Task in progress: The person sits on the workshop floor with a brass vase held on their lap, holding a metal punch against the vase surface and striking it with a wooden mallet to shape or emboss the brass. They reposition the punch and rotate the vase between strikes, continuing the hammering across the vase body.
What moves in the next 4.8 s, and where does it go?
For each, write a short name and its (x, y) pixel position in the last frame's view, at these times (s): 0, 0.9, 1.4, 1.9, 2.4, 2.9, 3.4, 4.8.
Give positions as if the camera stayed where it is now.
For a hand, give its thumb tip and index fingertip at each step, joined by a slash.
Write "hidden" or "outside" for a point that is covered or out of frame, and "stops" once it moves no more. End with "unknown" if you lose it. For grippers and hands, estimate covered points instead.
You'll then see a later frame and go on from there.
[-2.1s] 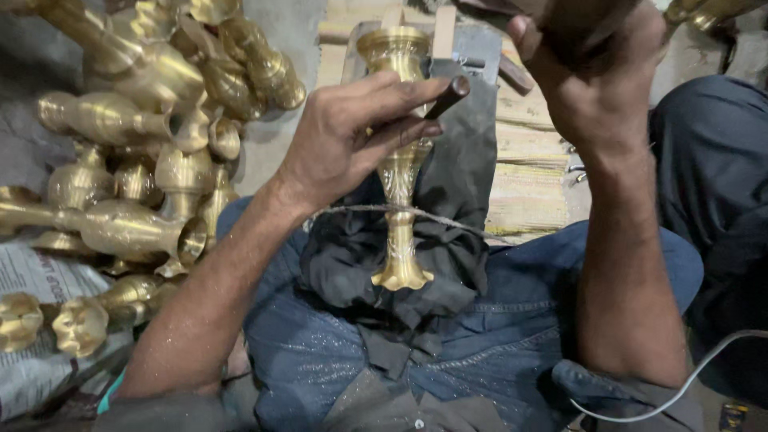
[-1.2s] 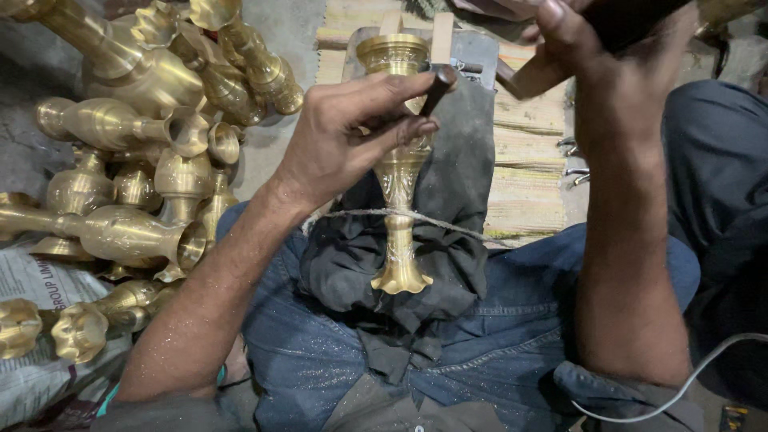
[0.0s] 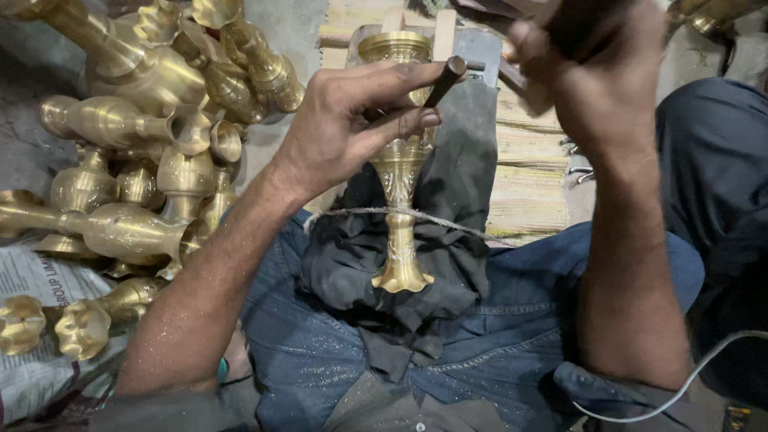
metal punch: (438, 89) (440, 86) (437, 91) (441, 84) (439, 86) (431, 89) (437, 82) (341, 45)
wooden mallet: (576, 36) (585, 21) (518, 33) (657, 23) (564, 53) (504, 46) (575, 31) outside
left hand: (425, 122)/(440, 72) (426, 119)/(440, 67) (426, 117)/(443, 68) (422, 114)/(441, 68) (424, 112)/(446, 63) (422, 109)/(447, 64) (417, 111)/(440, 62) (360, 68)/(345, 24)
right hand: (528, 37)/(550, 46) (529, 32)/(550, 22) (547, 30)/(567, 3) outside outside (535, 42)/(546, 25) (544, 24)/outside outside

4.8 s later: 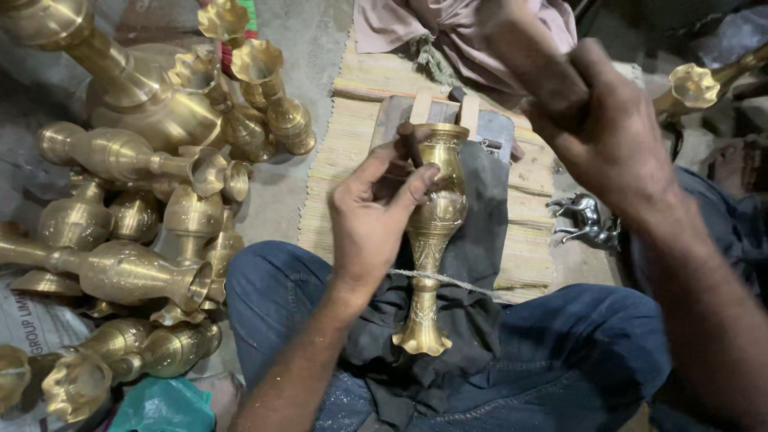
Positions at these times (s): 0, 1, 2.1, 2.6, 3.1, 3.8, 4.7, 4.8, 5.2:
metal punch: (414, 152) (415, 161) (481, 168) (494, 189) (485, 172) (481, 181) (443, 203) (435, 208) (444, 205)
wooden mallet: (540, 66) (468, 95) (607, 107) (575, 177) (602, 166) (548, 151) (469, 152) (473, 149) (522, 162)
left hand: (430, 174)/(420, 135) (429, 177)/(414, 145) (468, 198)/(484, 155) (478, 212)/(507, 175) (469, 200)/(493, 164) (468, 202)/(490, 167) (459, 219)/(447, 188) (457, 218)/(442, 189) (458, 221)/(443, 202)
right hand: (534, 117)/(567, 89) (546, 90)/(548, 62) (560, 147)/(585, 133) (561, 180)/(586, 174) (585, 175)/(605, 175) (556, 177)/(584, 169) (460, 232)/(473, 128) (471, 221)/(488, 137) (587, 169)/(594, 130)

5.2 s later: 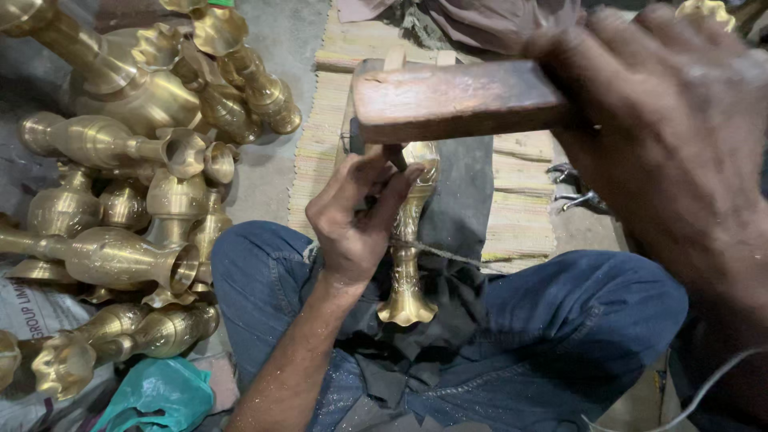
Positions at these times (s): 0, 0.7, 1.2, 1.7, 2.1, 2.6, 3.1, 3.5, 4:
metal punch: (397, 158) (399, 160) (401, 161) (364, 150) (330, 141) (391, 100) (448, 103) (467, 136) (447, 102)
wooden mallet: (474, 100) (470, 136) (495, 72) (471, 144) (469, 73) (397, 18) (544, 71) (559, 125) (551, 77)
left hand: (415, 176)/(395, 155) (408, 177)/(395, 160) (414, 176)/(400, 158) (415, 183)/(402, 160) (363, 149)/(341, 115) (403, 135)/(387, 86) (435, 139)/(466, 104) (452, 164)/(480, 122) (434, 139)/(443, 98)
right hand: (549, 102)/(550, 50) (566, 129)/(568, 79) (561, 115)/(565, 82) (557, 144)/(560, 94) (525, 87)/(547, 42) (463, 28)/outside (548, 108)/(564, 71) (558, 131)/(585, 122) (541, 132)/(559, 101)

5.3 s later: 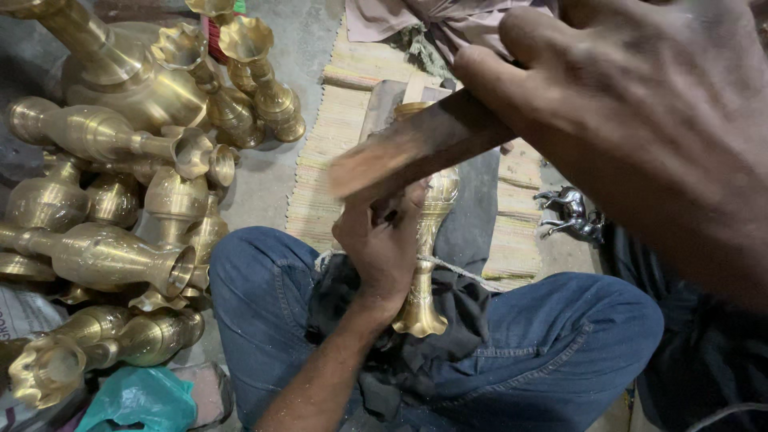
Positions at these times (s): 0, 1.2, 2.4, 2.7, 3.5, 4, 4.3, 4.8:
wooden mallet: (432, 142) (444, 130) (444, 110) (442, 85) (453, 103) (466, 78) (469, 122) (463, 119)
left hand: (418, 183)/(398, 175) (422, 181)/(401, 165) (420, 177)/(404, 162) (422, 180)/(402, 161) (425, 178)/(407, 153) stops
right hand: (529, 110)/(502, 56) (526, 93)/(502, 43) (545, 97)/(537, 74) (523, 107)/(517, 64) (520, 102)/(519, 74) (514, 126)/(511, 74) (540, 114)/(537, 85) (544, 120)/(528, 94)

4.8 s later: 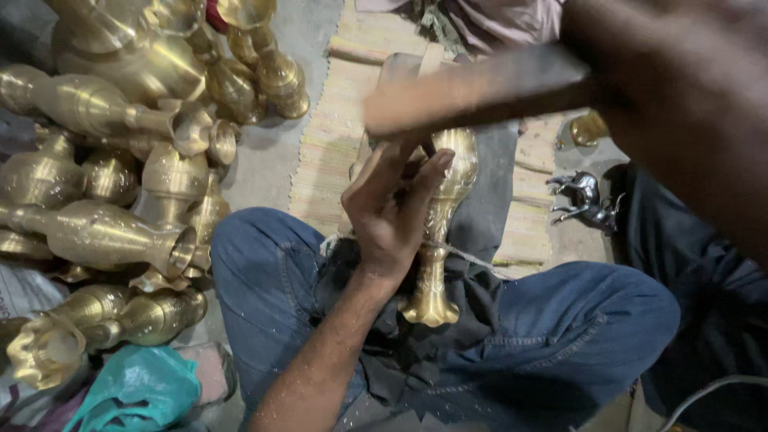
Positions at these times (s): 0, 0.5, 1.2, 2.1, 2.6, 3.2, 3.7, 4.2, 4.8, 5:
metal punch: (427, 145) (428, 144) (430, 149) (435, 160) (435, 155) (435, 158) (432, 154) (437, 161) stops
wooden mallet: (486, 90) (507, 42) (541, 47) (511, 101) (507, 87) (508, 62) (534, 57) (512, 98) stops
left hand: (444, 160)/(427, 130) (444, 165)/(430, 132) (447, 170)/(431, 132) (449, 170)/(436, 144) (449, 175)/(432, 145) (453, 180)/(441, 147) (453, 176)/(438, 133) stops
right hand: (580, 91)/(564, 60) (544, 96)/(534, 48) (574, 103)/(554, 72) (571, 89)/(570, 60) (587, 89)/(587, 54) (586, 104)/(577, 71) (586, 98)/(597, 58) (590, 109)/(589, 72) (607, 96)/(602, 88) (586, 91)/(577, 67)

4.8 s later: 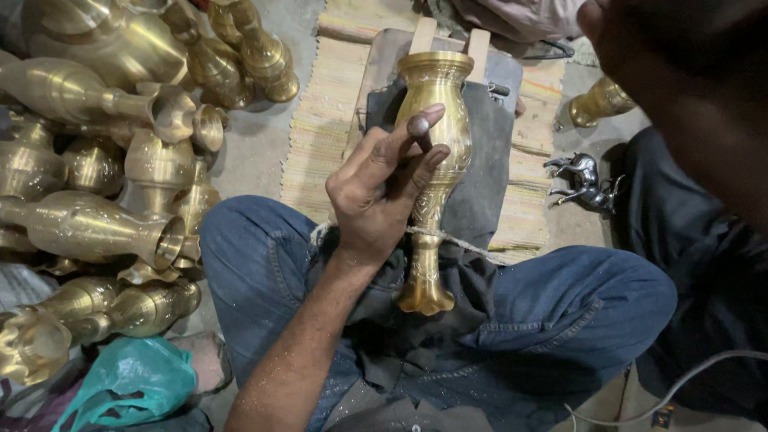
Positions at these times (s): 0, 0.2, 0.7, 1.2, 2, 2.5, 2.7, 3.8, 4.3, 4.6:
metal punch: (422, 134) (425, 141) (425, 142) (425, 139) (454, 139) (449, 137) (450, 144) (453, 146) (458, 135) (457, 148)
wooden mallet: (504, 75) (504, 76) (505, 77) (501, 71) (500, 74) (746, 27) (510, 86) (482, 97) (514, 72) (485, 102)
left hand: (443, 155)/(426, 115) (443, 155)/(427, 110) (440, 156)/(428, 120) (433, 162)/(428, 129) (457, 157)/(452, 126) (463, 158)/(453, 119) (463, 156)/(450, 125) (459, 158)/(453, 130) (461, 157)/(461, 118) (460, 155)/(465, 121)
right hand: (605, 66)/(600, 58) (583, 60)/(573, 33) (589, 82)/(589, 33) (586, 104)/(587, 65) (567, 60)/(592, 14) (602, 60)/(640, 34) (598, 45)/(634, 29) (567, 60)/(597, 51) (569, 61)/(598, 42) (549, 81)/(579, 30)

